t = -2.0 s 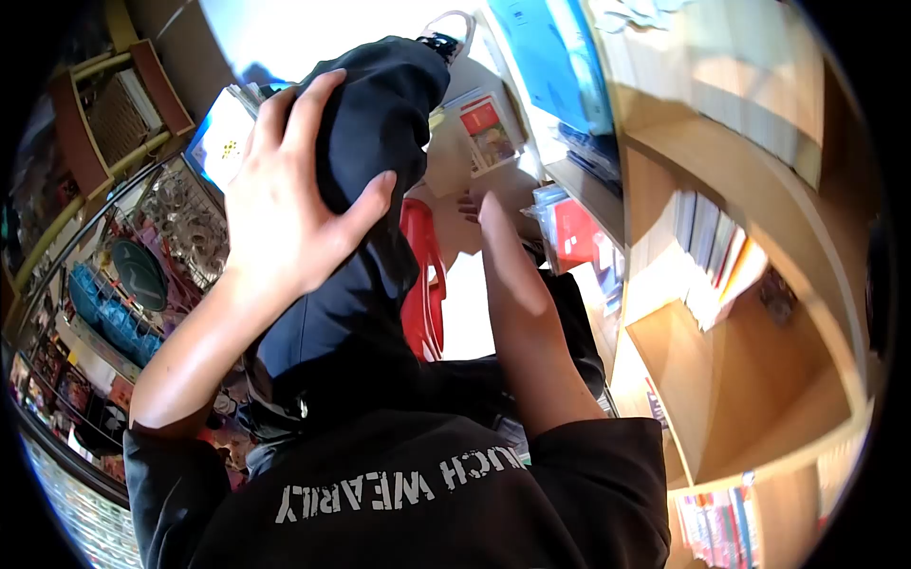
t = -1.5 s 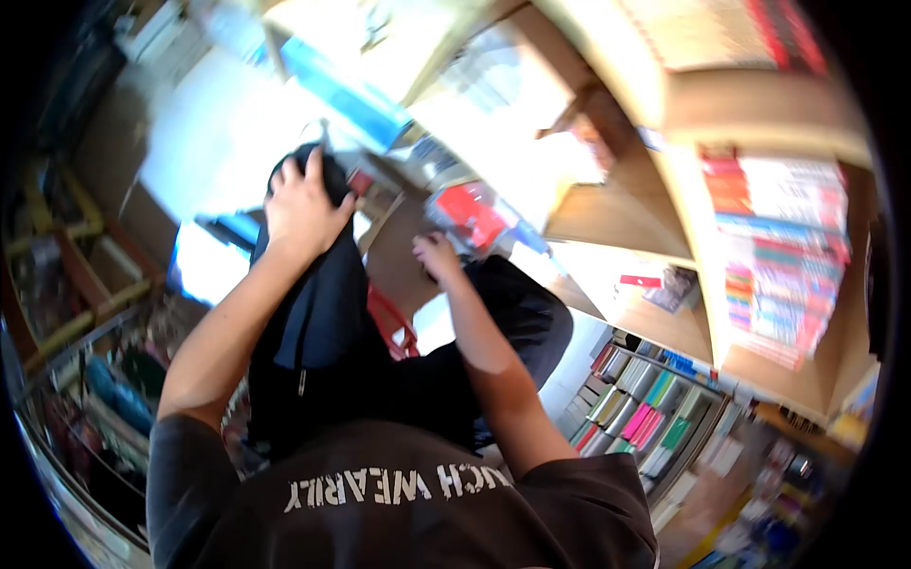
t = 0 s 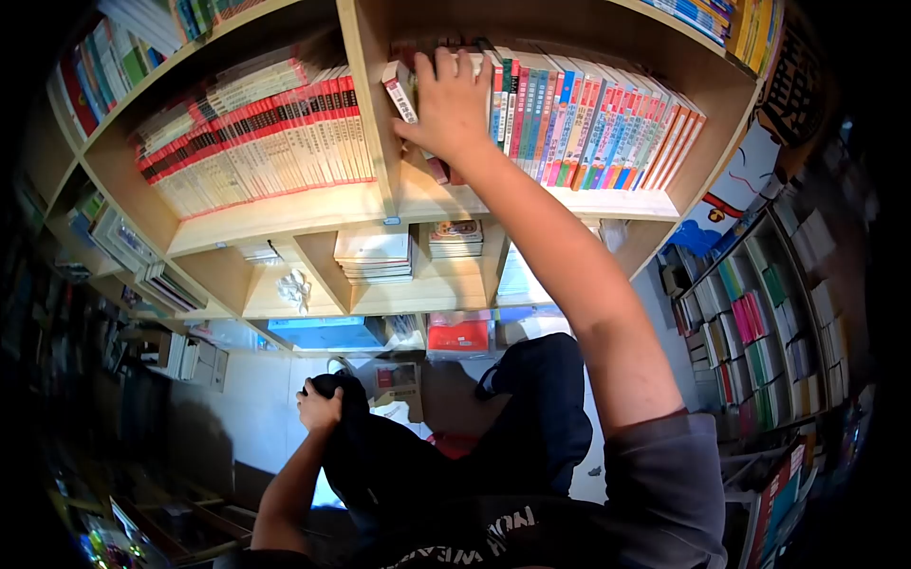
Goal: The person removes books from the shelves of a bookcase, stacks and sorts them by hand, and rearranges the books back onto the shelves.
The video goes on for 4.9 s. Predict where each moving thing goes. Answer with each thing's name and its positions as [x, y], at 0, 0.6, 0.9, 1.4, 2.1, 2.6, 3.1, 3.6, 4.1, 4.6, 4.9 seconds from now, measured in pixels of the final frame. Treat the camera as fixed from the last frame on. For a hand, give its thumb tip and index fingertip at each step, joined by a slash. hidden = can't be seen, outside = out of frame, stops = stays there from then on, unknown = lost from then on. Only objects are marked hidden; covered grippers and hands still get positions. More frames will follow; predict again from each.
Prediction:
bunch of white and orange classic novels: [431, 125] [455, 128] stops
right hand: [403, 112]/[427, 57] [425, 84]/[446, 64] [428, 75]/[442, 65] [419, 63]/[427, 67] [428, 65]/[435, 77] [428, 68]/[435, 80] [424, 64]/[431, 76] [424, 66]/[432, 75] [429, 67]/[436, 52] [426, 65]/[430, 61] [426, 65]/[430, 60]

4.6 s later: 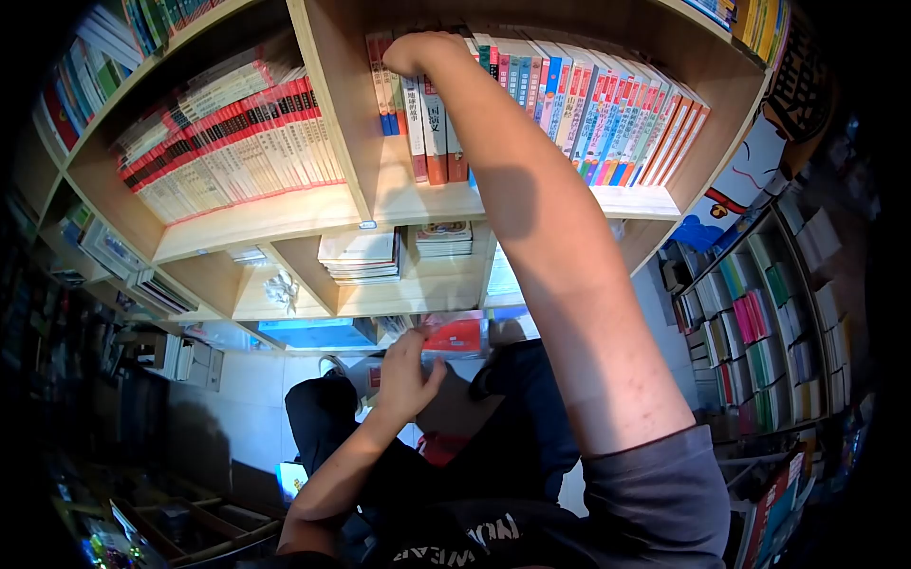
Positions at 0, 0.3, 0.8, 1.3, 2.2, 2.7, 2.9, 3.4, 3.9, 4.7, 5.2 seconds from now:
bunch of white and orange classic novels: [433, 125] [433, 123] [432, 124] [431, 128] [431, 120] [401, 106] [398, 119] [392, 385] [401, 394] [387, 387] [388, 383]
left hand: [438, 359]/[433, 333] [445, 401]/[446, 392] [424, 414]/[422, 409] [443, 358]/[441, 353] [472, 167]/[402, 116] [473, 151]/[410, 114] [447, 153]/[368, 130] [346, 411]/[338, 358] [363, 394]/[356, 389] [266, 379]/[283, 367] [271, 373]/[287, 363]
right hand: [399, 57]/[406, 52] [400, 57]/[407, 52] [400, 59]/[410, 47] [401, 66]/[418, 36] [395, 72]/[420, 30] [361, 84]/[383, 35] [361, 91]/[383, 42] [440, 405]/[422, 362] [412, 393]/[410, 389] [401, 389]/[396, 392] [405, 393]/[412, 392]

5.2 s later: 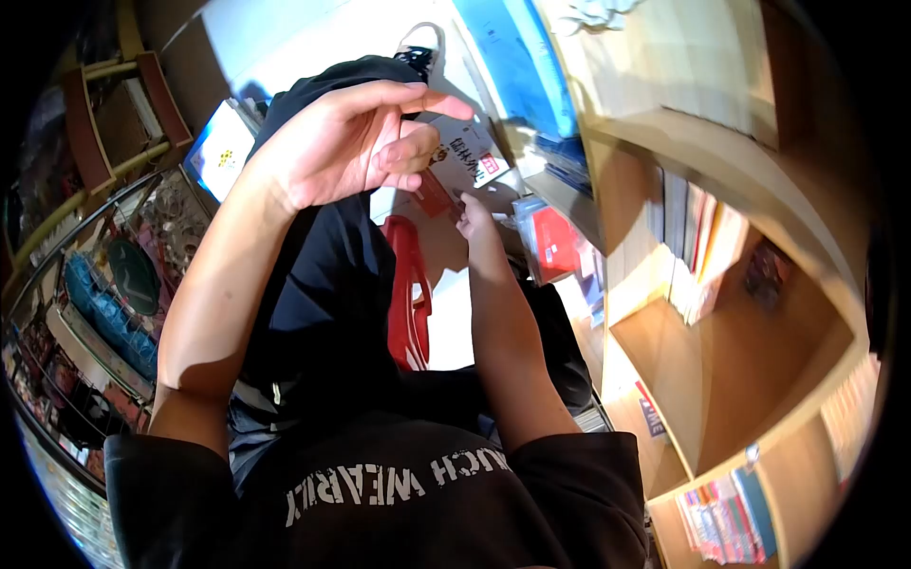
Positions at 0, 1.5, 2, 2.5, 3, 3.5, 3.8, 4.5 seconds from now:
bunch of books with orange illustrated mythology cover: hidden outside outside outside outside [505, 566] [391, 465] [466, 283]
illustrated book with purple back cover: outside outside outside outside [725, 554] [731, 537] [731, 537] hidden
left hand: [419, 84]/[472, 118] [536, 209]/[530, 226] [606, 434]/[620, 425] [667, 529]/[706, 532] [722, 543]/[766, 531] [433, 524]/[492, 475] [337, 385]/[354, 330] [484, 234]/[482, 240]
right hand: [456, 188]/[457, 187] [770, 535]/[766, 553] [748, 555]/outside outside [702, 539]/[702, 540] [620, 510]/[642, 490] [426, 441]/[441, 386] [513, 255]/[487, 231]

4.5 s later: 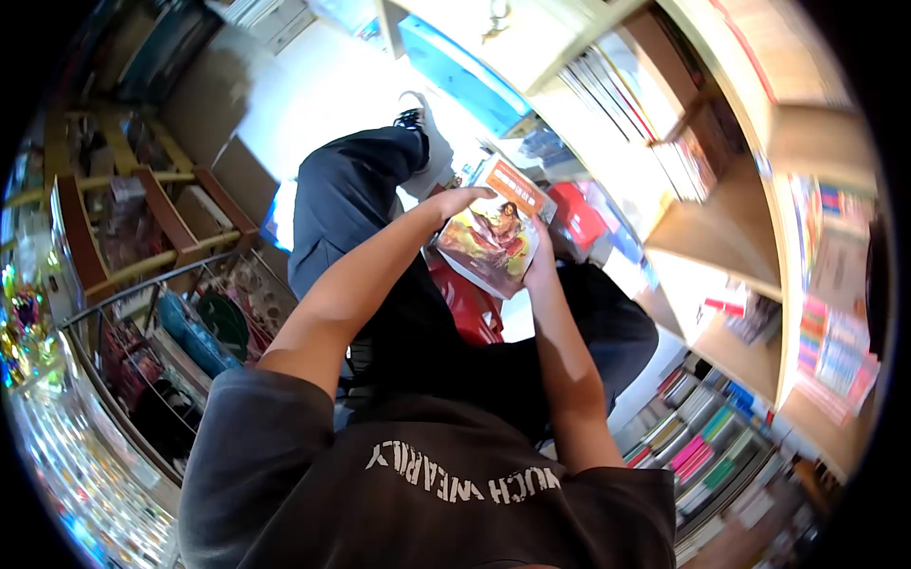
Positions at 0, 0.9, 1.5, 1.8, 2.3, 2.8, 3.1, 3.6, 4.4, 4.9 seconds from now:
bunch of books with orange illustrated mythology cover: [494, 228] [482, 199] [491, 218] [490, 221] [491, 239] [501, 239] [501, 222] [496, 211] [494, 201] [491, 180]
left hand: [496, 195]/[501, 208] [472, 165]/[461, 169] [463, 160]/[447, 172] [468, 162]/[450, 171] [422, 201]/[421, 211] [436, 199]/[443, 215] [439, 182]/[451, 194] [437, 178]/[454, 182] [439, 173]/[455, 181] [449, 155]/[455, 163]
right hand: [531, 214]/[507, 208] [505, 192]/[493, 193] unknown

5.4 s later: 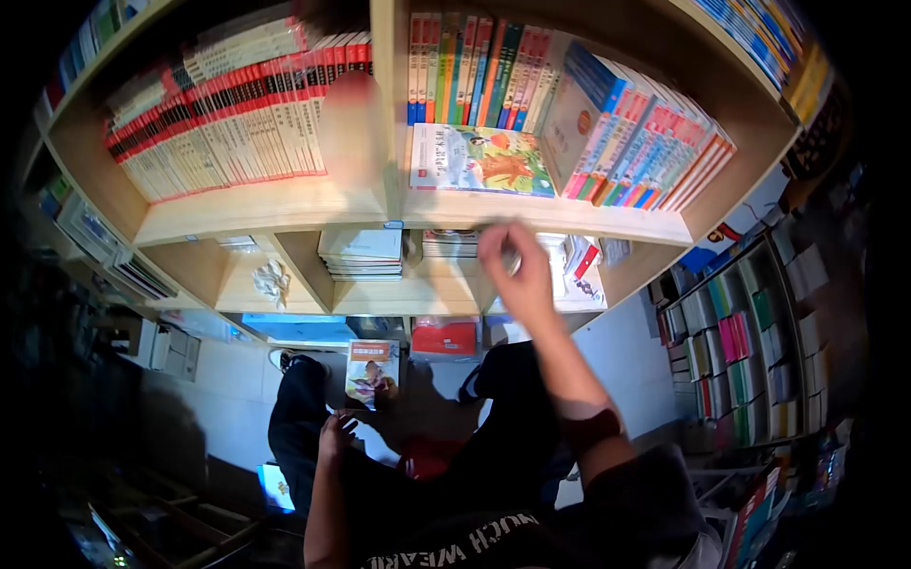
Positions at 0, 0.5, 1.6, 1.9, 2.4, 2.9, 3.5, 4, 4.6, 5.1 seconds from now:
illustrated book with purple back cover: [481, 161] [482, 157] [578, 130] [581, 132] [606, 132] [609, 137] [446, 428] [373, 420] [365, 377] [369, 372]
bunch of books with white and red cover: [595, 128] [595, 128] [594, 143] [596, 141] [619, 126] [621, 130] [489, 430] [399, 413] hidden hidden
left hand: [334, 413]/[345, 409] [336, 410]/[348, 414] [347, 416]/[355, 417] [353, 422]/[359, 417] [360, 419]/[362, 417] [373, 399]/[373, 404] [400, 435]/[407, 415] [349, 428]/[362, 417] [351, 371]/[355, 373] [355, 368]/[357, 366]
right hand: [482, 255]/[486, 243] [468, 188]/[477, 170] [593, 93]/[616, 69] [598, 91]/[622, 73] [613, 113]/[640, 95] [623, 138]/[674, 123] [445, 380]/[451, 346] [559, 166]/[556, 132] [544, 170]/[551, 140] [545, 167]/[548, 144]

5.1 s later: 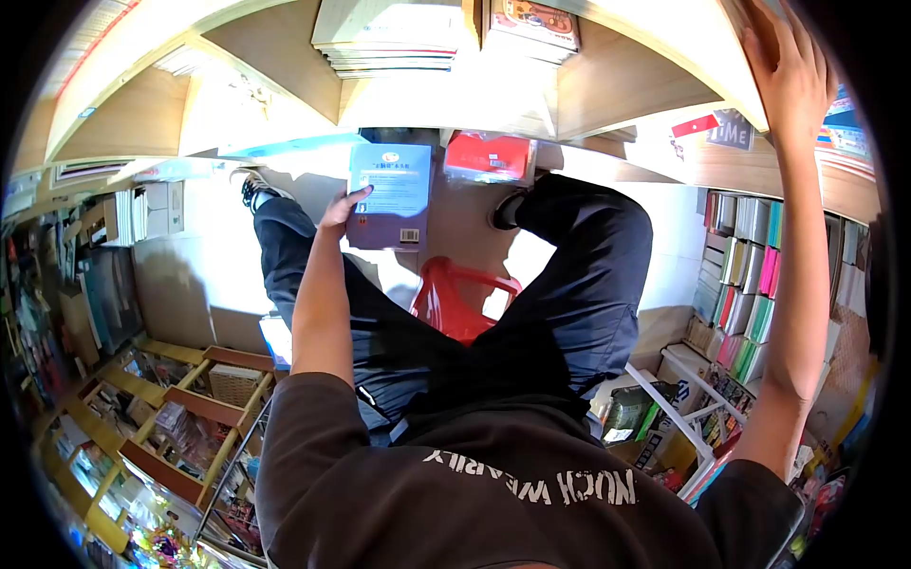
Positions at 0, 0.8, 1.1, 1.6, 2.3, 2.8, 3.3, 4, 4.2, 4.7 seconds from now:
illustrated book with purple back cover: [389, 196] [273, 301] hidden hidden hidden hidden hidden hidden hidden hidden
bunch of books with white and red cover: hidden [332, 283] [381, 294] [385, 201] [396, 197] [383, 202] [377, 200] [382, 196] [386, 195] [394, 192]
left hand: [370, 192]/[372, 185] [321, 248]/[384, 232] [383, 261]/[454, 260] [413, 198]/[442, 181] [405, 191]/[427, 175] [389, 196]/[405, 180] [380, 212]/[394, 194] [356, 194]/[361, 193] [373, 201]/[372, 193] [379, 201]/[367, 190]

